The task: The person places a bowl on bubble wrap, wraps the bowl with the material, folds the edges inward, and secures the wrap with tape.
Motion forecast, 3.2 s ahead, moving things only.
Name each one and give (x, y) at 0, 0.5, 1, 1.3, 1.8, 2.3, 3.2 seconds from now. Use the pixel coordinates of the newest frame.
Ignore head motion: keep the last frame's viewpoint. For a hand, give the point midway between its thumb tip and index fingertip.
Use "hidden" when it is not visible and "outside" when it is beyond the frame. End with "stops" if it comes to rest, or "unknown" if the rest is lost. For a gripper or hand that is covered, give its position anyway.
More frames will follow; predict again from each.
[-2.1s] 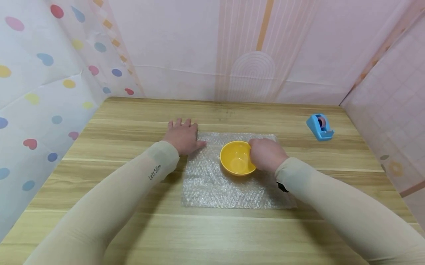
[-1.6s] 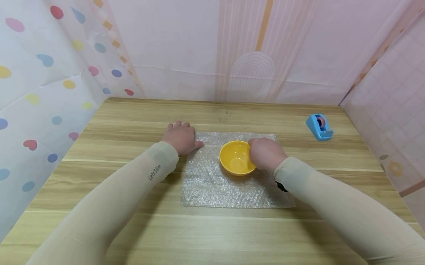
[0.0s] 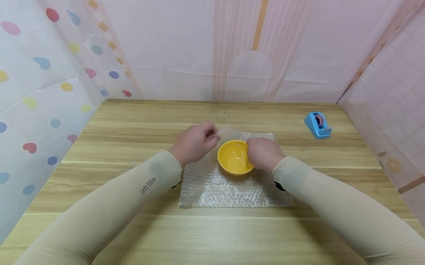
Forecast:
left hand: (208, 139) (218, 150) (224, 158) (224, 163) (220, 172) stops

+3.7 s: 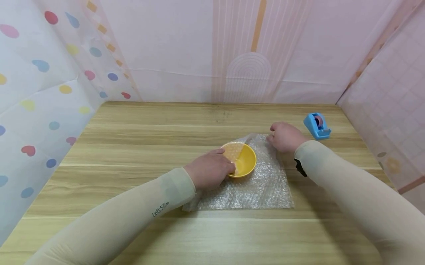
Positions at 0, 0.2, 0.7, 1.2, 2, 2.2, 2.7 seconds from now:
right hand: (258, 135) (258, 142) (258, 145) (257, 146) (257, 144) (256, 142) (251, 141)

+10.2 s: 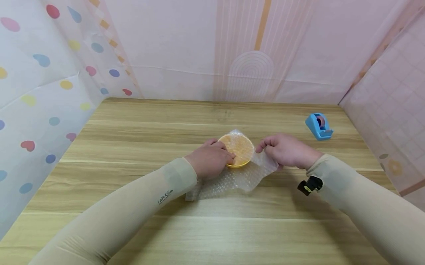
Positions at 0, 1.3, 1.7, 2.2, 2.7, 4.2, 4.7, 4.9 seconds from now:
clear bubble wrap sheet: (234, 170) (231, 167) (229, 168) (229, 168) (229, 168) (222, 164) stops
left hand: (221, 163) (217, 165) (217, 165) (216, 164) (218, 164) (202, 140) (192, 148) (192, 153)
right hand: (251, 151) (232, 146) (230, 147) (230, 149) (232, 143) (230, 148) stops

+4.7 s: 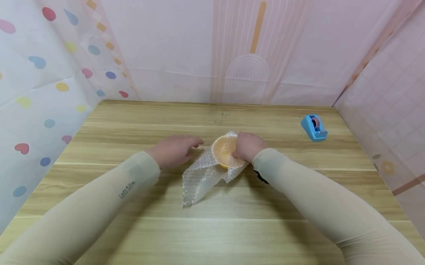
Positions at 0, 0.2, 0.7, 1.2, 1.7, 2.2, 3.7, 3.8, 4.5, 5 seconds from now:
clear bubble wrap sheet: (218, 166) (219, 166) (219, 166) (222, 166) (223, 165) (224, 166) (228, 164) stops
left hand: (189, 150) (189, 154) (195, 156) (202, 160) (205, 164) (209, 165) (216, 171) (214, 168) (212, 155) (213, 157)

